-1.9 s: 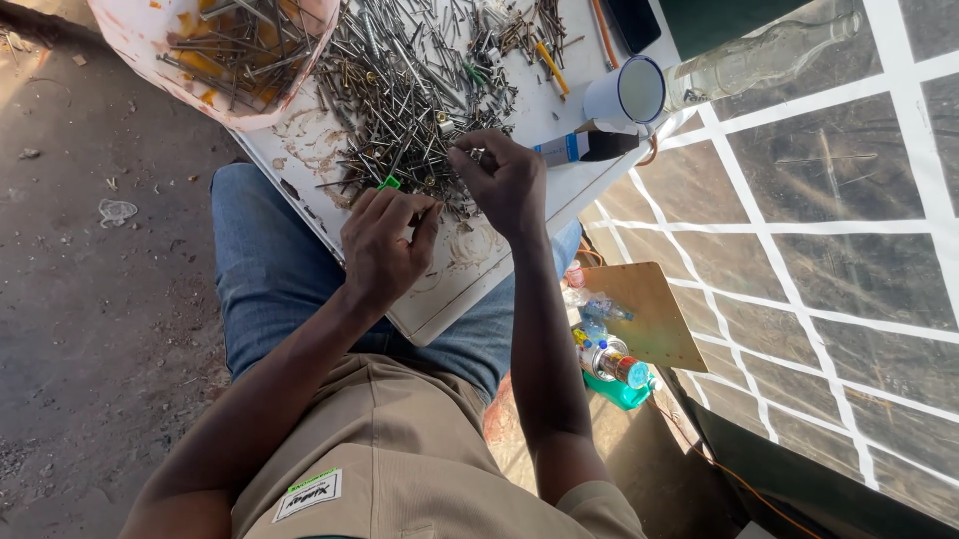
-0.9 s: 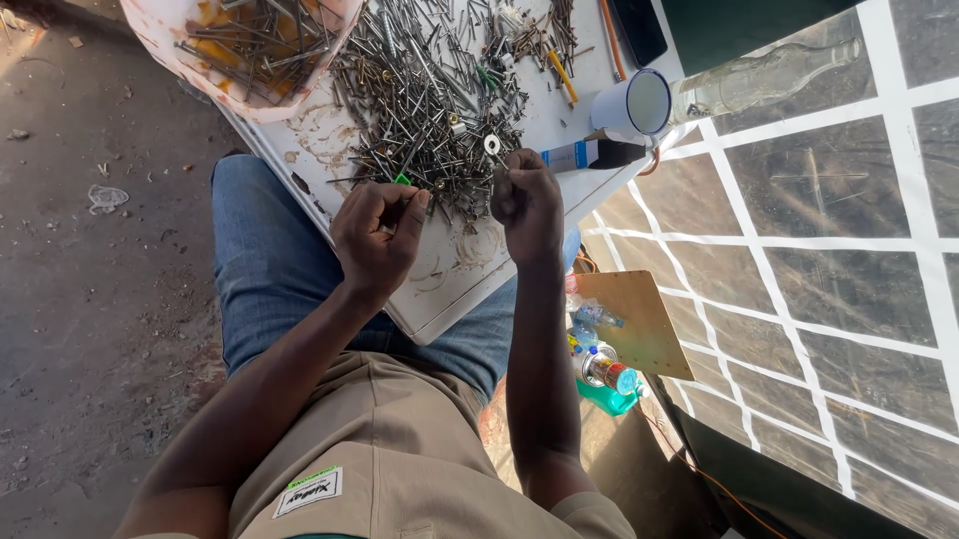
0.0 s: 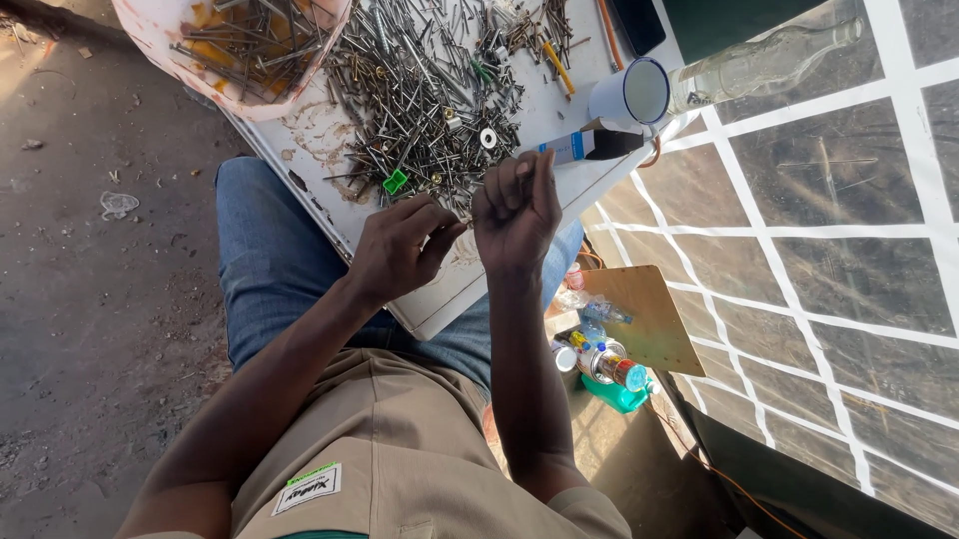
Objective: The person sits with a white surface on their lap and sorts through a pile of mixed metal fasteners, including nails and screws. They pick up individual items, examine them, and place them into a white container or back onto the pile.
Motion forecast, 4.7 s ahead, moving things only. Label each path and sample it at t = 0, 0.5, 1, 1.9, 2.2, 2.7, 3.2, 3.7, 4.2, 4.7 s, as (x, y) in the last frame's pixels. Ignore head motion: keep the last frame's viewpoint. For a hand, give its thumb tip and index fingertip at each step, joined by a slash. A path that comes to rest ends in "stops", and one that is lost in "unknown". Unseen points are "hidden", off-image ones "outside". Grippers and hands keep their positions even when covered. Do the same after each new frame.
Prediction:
bunch of long nails: (509, 207) hidden hidden hidden hidden (481, 211) (466, 196) (476, 185) (479, 146) (482, 108)
left hand: (460, 226)/(459, 229) (447, 214)/(446, 211) (362, 183)/(360, 177) (355, 185)/(353, 191) (349, 178)/(348, 180) (410, 162)/(396, 168) (420, 163)/(413, 173) (405, 173)/(395, 184) (396, 170)/(386, 184) (394, 172)/(386, 187)
right hand: (552, 155)/(522, 173) (516, 173)/(506, 193) (494, 199)/(488, 203) (391, 174)/(401, 174) (432, 177)/(431, 175) (492, 184)/(481, 195) (447, 164)/(441, 171) (510, 114)/(487, 163) (403, 96)/(422, 97) (482, 86)/(471, 91)

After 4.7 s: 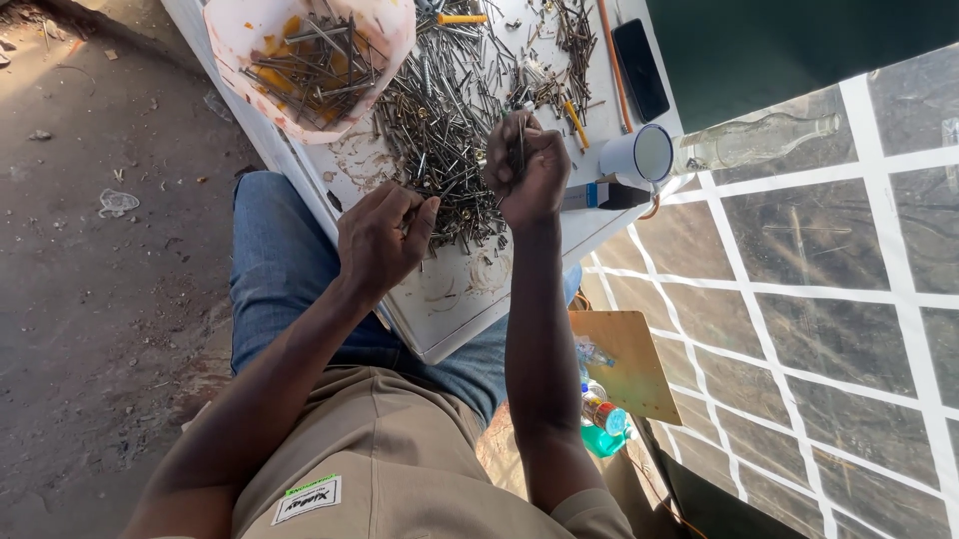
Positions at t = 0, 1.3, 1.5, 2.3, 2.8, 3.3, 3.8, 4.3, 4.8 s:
bunch of long nails: (518, 150) (505, 113) (503, 107) hidden hidden hidden (509, 128) hidden hidden
right hand: (521, 131)/(510, 134) (446, 103)/(456, 113) (494, 93)/(493, 102) (501, 120)/(499, 121) (428, 120)/(448, 115) (446, 120)/(444, 119) (509, 101)/(499, 103) (436, 160)/(454, 152) (455, 150)/(458, 148)

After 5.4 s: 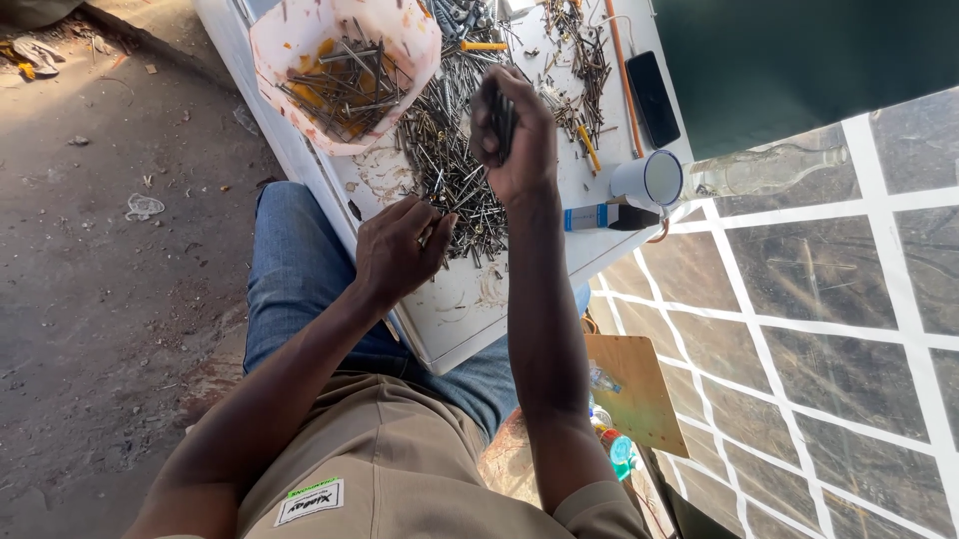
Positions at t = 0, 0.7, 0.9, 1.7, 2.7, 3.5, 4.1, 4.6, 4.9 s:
bunch of long nails: hidden hidden hidden hidden (501, 148) (535, 193) (504, 177) (514, 184) (507, 193)
right hand: (498, 81)/(485, 91) (418, 69)/(427, 73) (441, 144)/(454, 148) (462, 133)/(467, 140) (500, 159)/(496, 173) (529, 172)/(522, 173) (479, 183)/(489, 183) (496, 188)/(491, 191) (486, 198)/(490, 195)

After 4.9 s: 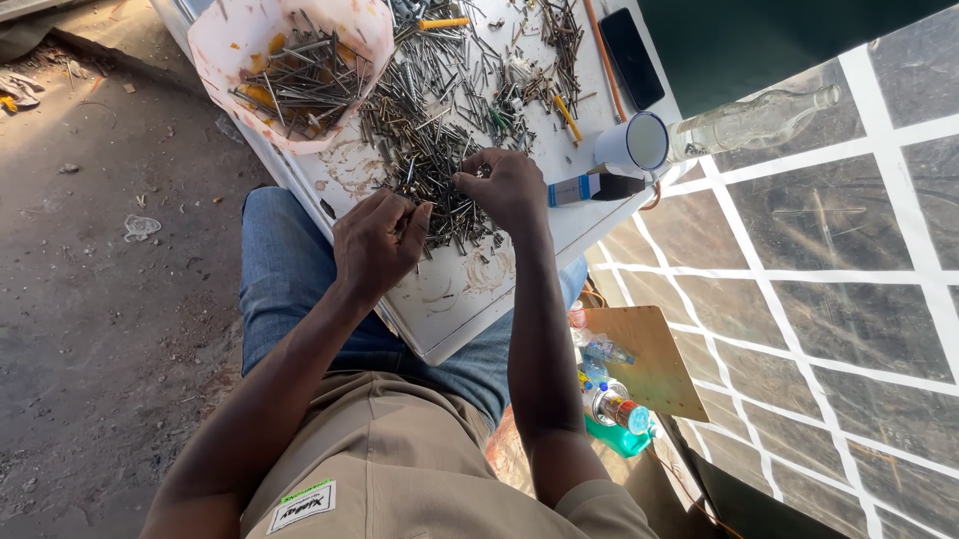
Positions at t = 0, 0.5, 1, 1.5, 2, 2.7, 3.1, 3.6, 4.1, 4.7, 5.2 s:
bunch of long nails: (479, 171) (490, 183) (482, 200) (474, 217) (488, 207) (486, 223) (463, 210) (508, 233) (492, 224) (472, 213) (471, 220)
left hand: (427, 204)/(414, 222) (426, 204)/(413, 221) (415, 197)/(411, 222) (394, 197)/(407, 221) (391, 197)/(408, 216) (399, 200)/(404, 226) (400, 198)/(407, 224) stops
right hand: (458, 178)/(462, 175) (483, 175)/(478, 183) (427, 200)/(452, 210) (463, 198)/(462, 197) (460, 192)/(471, 187) (480, 197)/(476, 193) (434, 207)/(441, 206) (529, 194)/(523, 218) (438, 198)/(450, 191) (464, 194)/(463, 195) (433, 203)/(437, 199)

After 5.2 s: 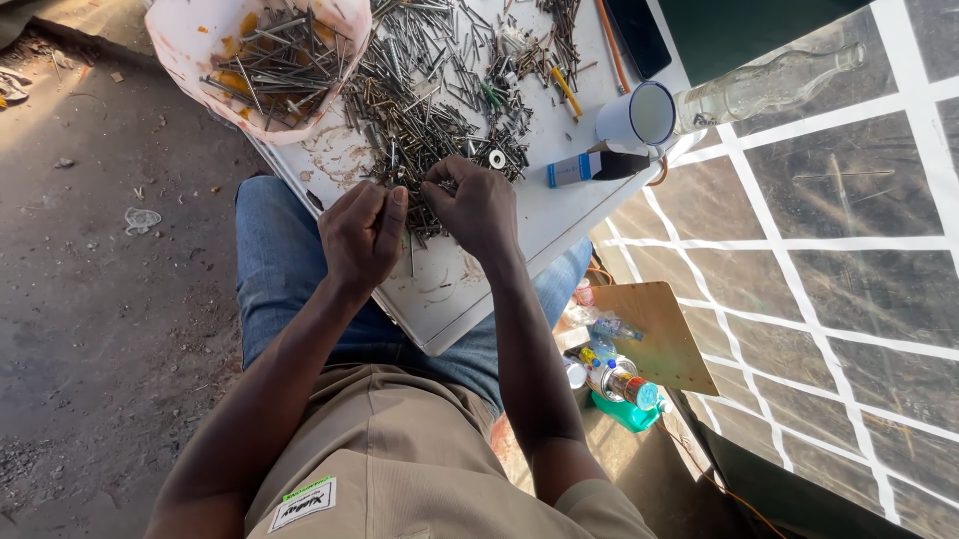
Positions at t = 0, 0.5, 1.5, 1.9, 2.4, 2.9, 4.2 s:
bunch of long nails: (465, 207) (463, 214) (478, 192) (478, 178) (478, 159) (471, 197) hidden
right hand: (424, 189)/(429, 185) (455, 206)/(459, 202) (479, 173)/(475, 186) (444, 156)/(447, 147) (435, 155)/(443, 157) (475, 161)/(473, 182) (408, 90)/(405, 82)

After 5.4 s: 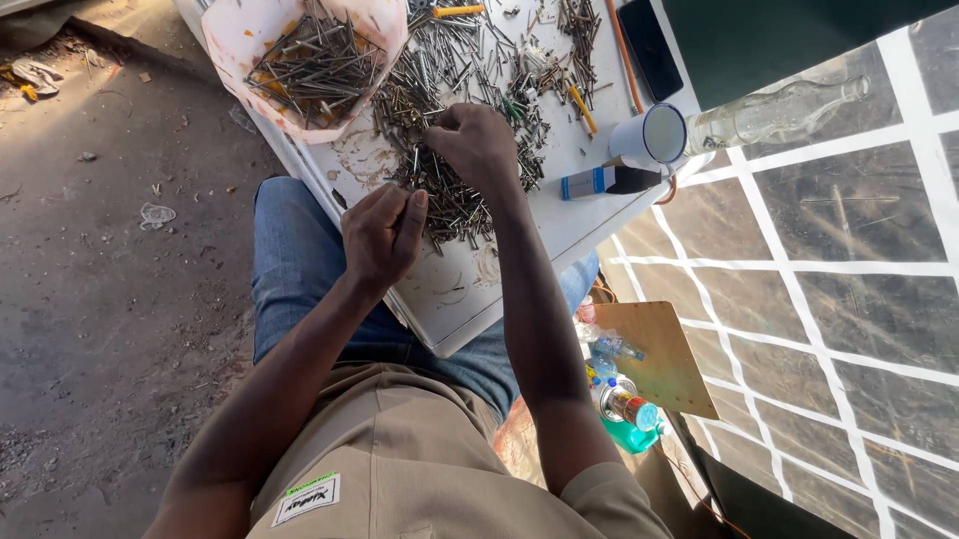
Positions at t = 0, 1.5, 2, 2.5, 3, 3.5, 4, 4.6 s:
left hand: (418, 190)/(412, 227) (421, 191)/(418, 222) (419, 193)/(411, 226) (419, 191)/(413, 226) (409, 192)/(419, 222) (379, 189)/(413, 208) (362, 180)/(400, 203) (367, 181)/(403, 204)
right hand: (426, 139)/(432, 137) (422, 147)/(420, 137) (443, 177)/(443, 173) (475, 147)/(474, 152) (467, 142)/(464, 143) (444, 214)/(453, 208) (444, 217)/(453, 210) (470, 190)/(468, 192)

